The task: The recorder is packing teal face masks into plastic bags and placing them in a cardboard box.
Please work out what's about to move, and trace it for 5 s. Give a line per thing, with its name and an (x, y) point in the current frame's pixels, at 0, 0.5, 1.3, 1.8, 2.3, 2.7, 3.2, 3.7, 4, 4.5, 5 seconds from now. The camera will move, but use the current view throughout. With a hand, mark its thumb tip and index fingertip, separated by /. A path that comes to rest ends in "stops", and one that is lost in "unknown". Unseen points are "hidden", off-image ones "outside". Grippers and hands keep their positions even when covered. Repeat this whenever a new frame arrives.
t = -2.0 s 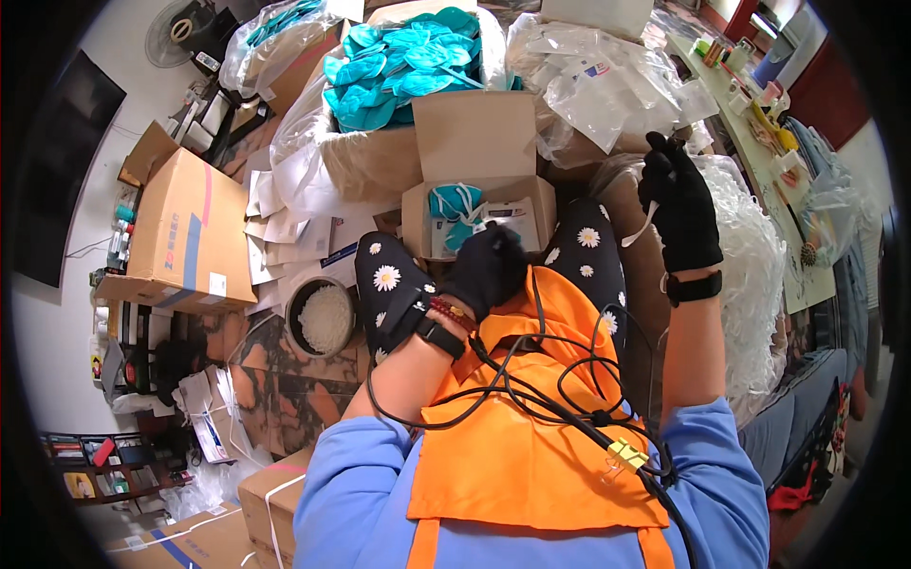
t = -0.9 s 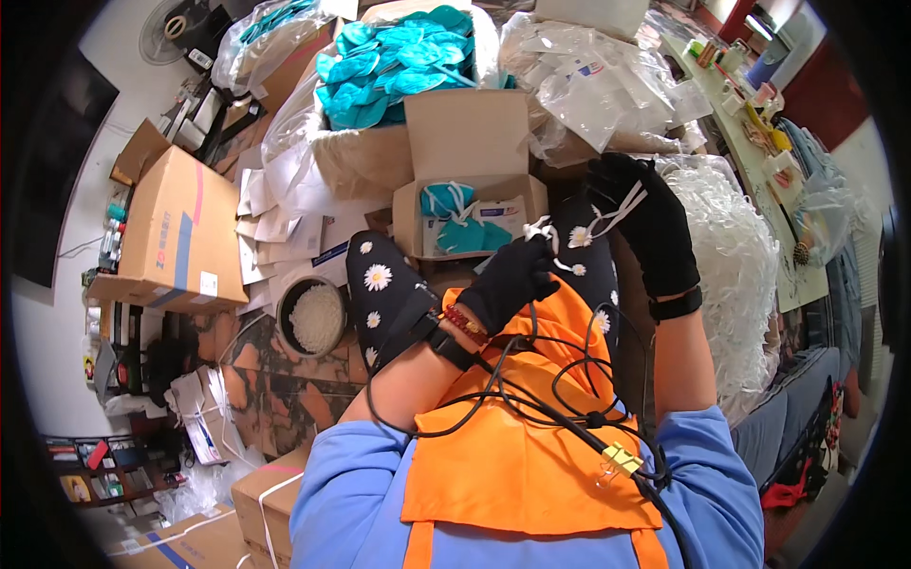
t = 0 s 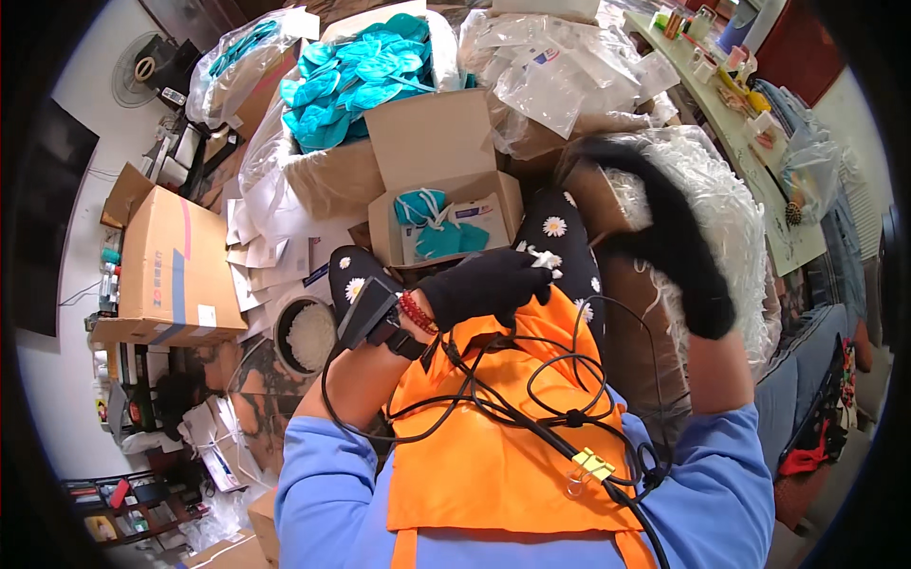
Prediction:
first bunch of white elastic straps: (545, 260) (514, 300) hidden hidden hidden hidden hidden hidden hidden hidden hidden
teal folded face mask: (420, 206) (420, 206) (420, 206) (420, 206) (434, 203) (438, 208) (437, 221) (427, 221) (427, 208) (394, 187) (371, 178)
teal folded face mask: (451, 239) (451, 239) (451, 239) (451, 239) (443, 242) (451, 244) (453, 254) (450, 253) (446, 254) (434, 250) (428, 235)
left hand: (542, 288)/(538, 289) (511, 312)/(518, 319) (294, 326)/(286, 317) (308, 288)/(299, 286) (419, 210)/(415, 192) (424, 215)/(425, 208) (443, 247)/(432, 223) (433, 239)/(431, 234) (413, 218)/(413, 216) (385, 215)/(390, 209) (351, 202)/(360, 197)
right hand: (595, 229)/(596, 153) (513, 312)/(494, 298) (732, 172)/(742, 149) (763, 175)/(764, 157) (462, 240)/(449, 237) (472, 245)/(466, 236) (463, 262)/(475, 261) (466, 261)/(469, 261) (463, 256)/(468, 249) (450, 252)/(450, 236) (442, 251)/(436, 250)

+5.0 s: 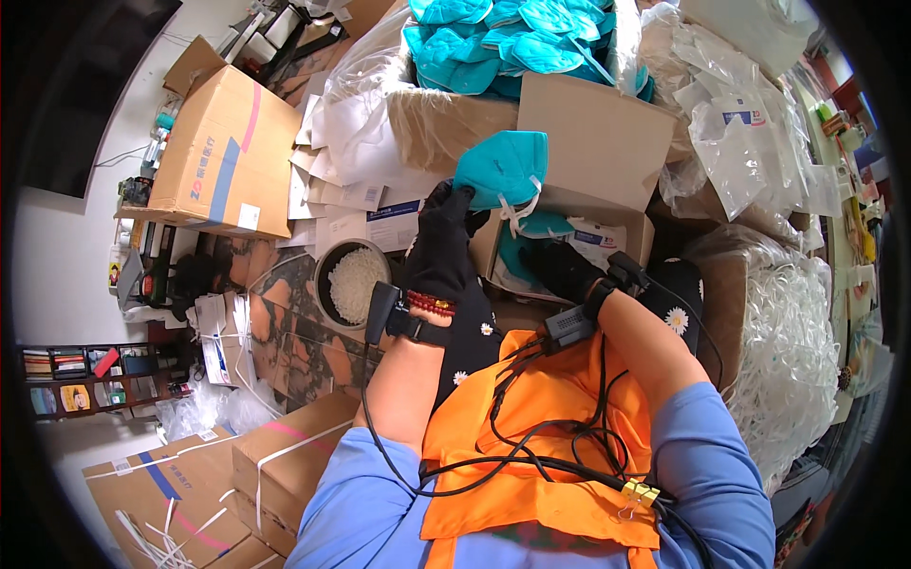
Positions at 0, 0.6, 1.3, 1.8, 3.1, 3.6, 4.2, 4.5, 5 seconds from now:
teal folded face mask: (503, 168) (539, 180) (588, 204) (597, 235) (639, 238) (597, 233) (601, 285) (606, 295) (591, 252)
teal folded face mask: (531, 242) (574, 228) (593, 233) (602, 257) (667, 259) (623, 258) (613, 298) (618, 305) (607, 269)
second bunch of white elastic straps: hidden (561, 273) (565, 301) (577, 346) (605, 357) (587, 348) (649, 334) (668, 309) (600, 367)
left hand: (466, 189)/(479, 185) (500, 204)/(507, 190) (571, 252)/(575, 235) (590, 268)/(597, 260) (619, 317)/(647, 319) (602, 292)/(596, 275) (622, 336)/(621, 311) (627, 347)/(620, 334) (600, 305)/(606, 293)
right hand: (539, 265)/(533, 260) (625, 232)/(612, 211) (623, 246)/(618, 225) (621, 300)/(603, 315) (684, 295)/(672, 296) (618, 330)/(606, 331) (657, 308)/(657, 297) (664, 278)/(663, 270) (625, 311)/(608, 328)

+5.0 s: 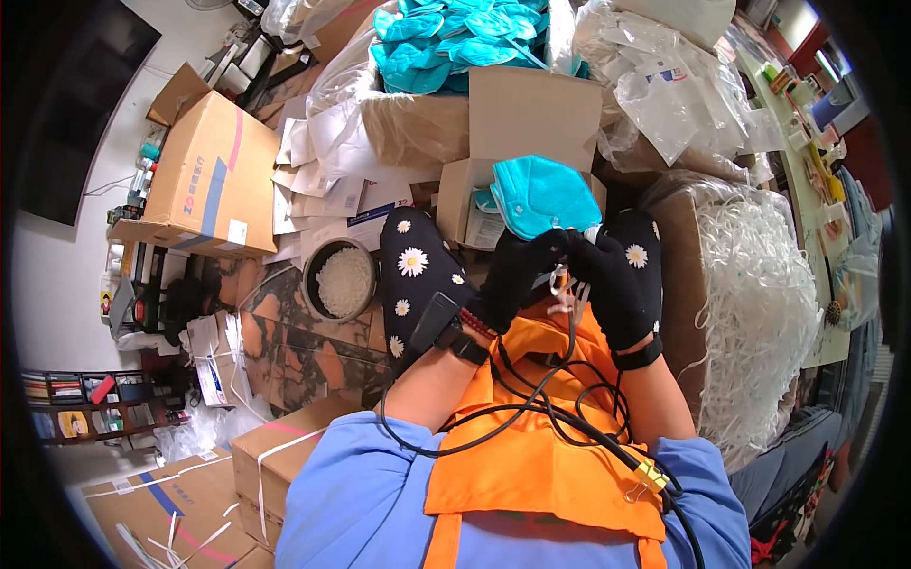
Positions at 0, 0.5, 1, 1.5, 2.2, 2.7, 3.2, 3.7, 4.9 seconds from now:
teal folded face mask: (538, 191) (552, 202) (547, 231) (626, 177) (619, 238) (636, 257) (634, 264) (620, 269) (496, 162)
teal folded face mask: (552, 201) (564, 214) (558, 236) (621, 237) (593, 280) (596, 322) (607, 301) (590, 319) (470, 221)
second bunch of white elastic straps: (565, 287) (571, 278) (597, 280) (662, 284) (622, 305) (636, 299) (650, 294) (629, 299) (803, 322)
left hand: (553, 231)/(559, 225) (546, 228)/(555, 225) (572, 276)/(579, 252) (548, 225)/(555, 221) (585, 271)/(594, 242) (602, 327)/(602, 322) (594, 263)/(614, 240) (608, 301)/(599, 287) (466, 174)/(467, 172)
right hand: (575, 231)/(564, 251) (557, 269)/(554, 274) (604, 240)/(602, 236) (672, 206)/(665, 214) (620, 254)/(622, 248) (663, 233)/(652, 225) (649, 245)/(643, 257) (636, 243)/(638, 242) (808, 312)/(810, 291)

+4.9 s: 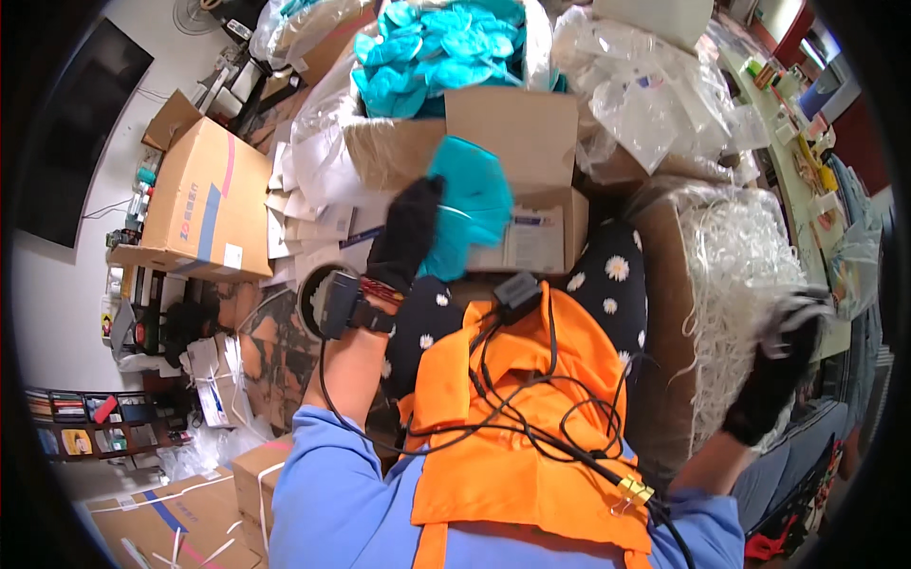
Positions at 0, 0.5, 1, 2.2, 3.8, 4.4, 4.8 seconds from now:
teal folded face mask: (473, 185) (463, 48) hidden hidden hidden hidden hidden
teal folded face mask: (450, 245) (459, 73) hidden hidden hidden hidden hidden
second bunch of white elastic straps: (791, 324) (575, 312) (592, 266) (614, 281) (603, 281) (566, 338) (565, 314)
left hand: (444, 199)/(445, 197) (436, 23)/(429, 34) (564, 259)/(587, 242) (583, 302)/(580, 307) (558, 292)/(568, 255) (575, 313)/(578, 300) (561, 310)/(555, 304)
right hand: (796, 314)/(797, 292) (562, 325)/(555, 321) (617, 218)/(599, 217) (664, 228)/(648, 217) (670, 216)/(656, 211) (560, 303)/(539, 243) (550, 332)/(540, 327)

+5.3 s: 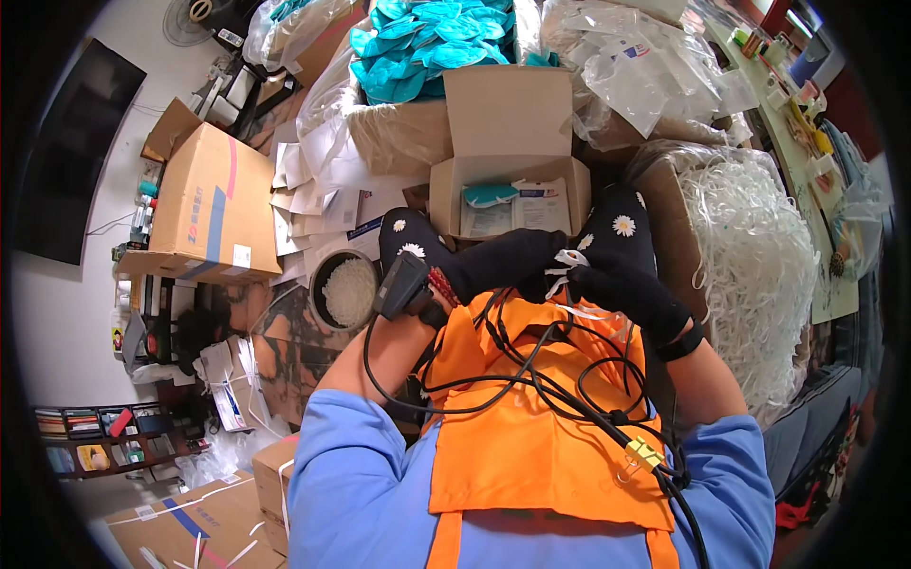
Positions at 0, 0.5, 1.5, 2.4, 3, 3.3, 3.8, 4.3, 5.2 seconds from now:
second bunch of white elastic straps: (569, 267) (573, 273) (579, 264) (587, 272) (624, 326) (627, 424) hidden hidden hidden
left hand: (569, 247)/(563, 257) (575, 263)/(570, 272) (578, 282)/(581, 268) (561, 285)/(570, 279) (587, 355)/(581, 350) (562, 444)/(552, 429) (388, 329)/(385, 295) (336, 295)/(332, 286) (490, 230)/(492, 220)
right hand: (576, 275)/(569, 277) (578, 272)/(575, 285) (581, 268)/(577, 258) (584, 282)/(582, 278) (638, 289)/(617, 300) (652, 476)/(630, 452) (771, 195)/(768, 182) (839, 234)/(849, 230) (513, 226)/(534, 208)

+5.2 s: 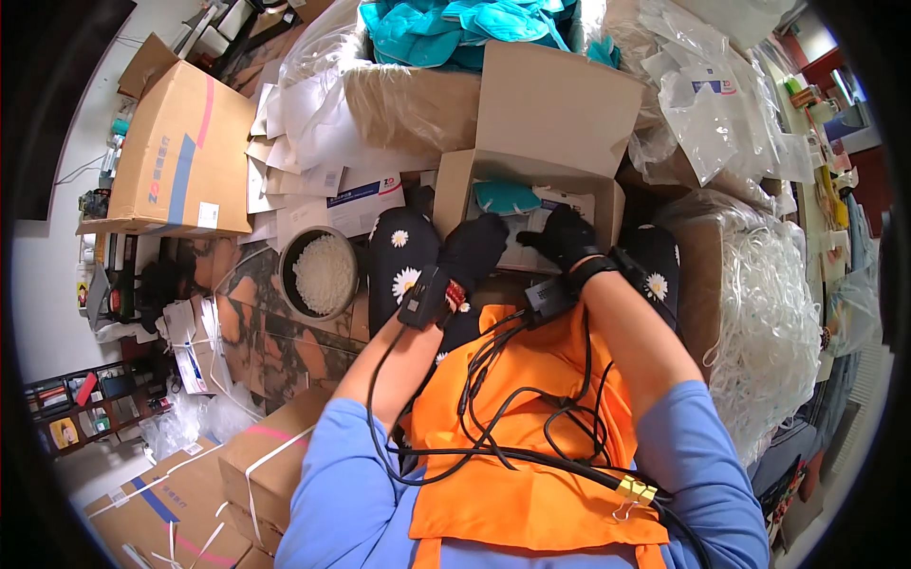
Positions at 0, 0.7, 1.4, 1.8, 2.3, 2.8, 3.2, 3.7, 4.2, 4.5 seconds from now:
teal mask in a printed plastic bag: (530, 235) (546, 232) (516, 263) (560, 243) (584, 207) (538, 235) (536, 238) (555, 228) (551, 240) (565, 183)
left hand: (499, 241)/(503, 230) (529, 207)/(519, 179) (506, 217)/(500, 217) (524, 262)/(514, 257) (563, 249)/(551, 249) (523, 192)/(521, 183) (534, 214)/(533, 215) (503, 207)/(500, 208) (544, 248)/(542, 222) (528, 206)/(522, 187)
right hand: (525, 239)/(552, 220) (571, 229)/(568, 215) (508, 289)/(512, 283) (608, 217)/(594, 195) (611, 203)/(612, 190) (565, 225)/(563, 215) (537, 230)/(538, 224) (558, 271)/(559, 263) (560, 228)/(558, 209) (611, 225)/(618, 192)

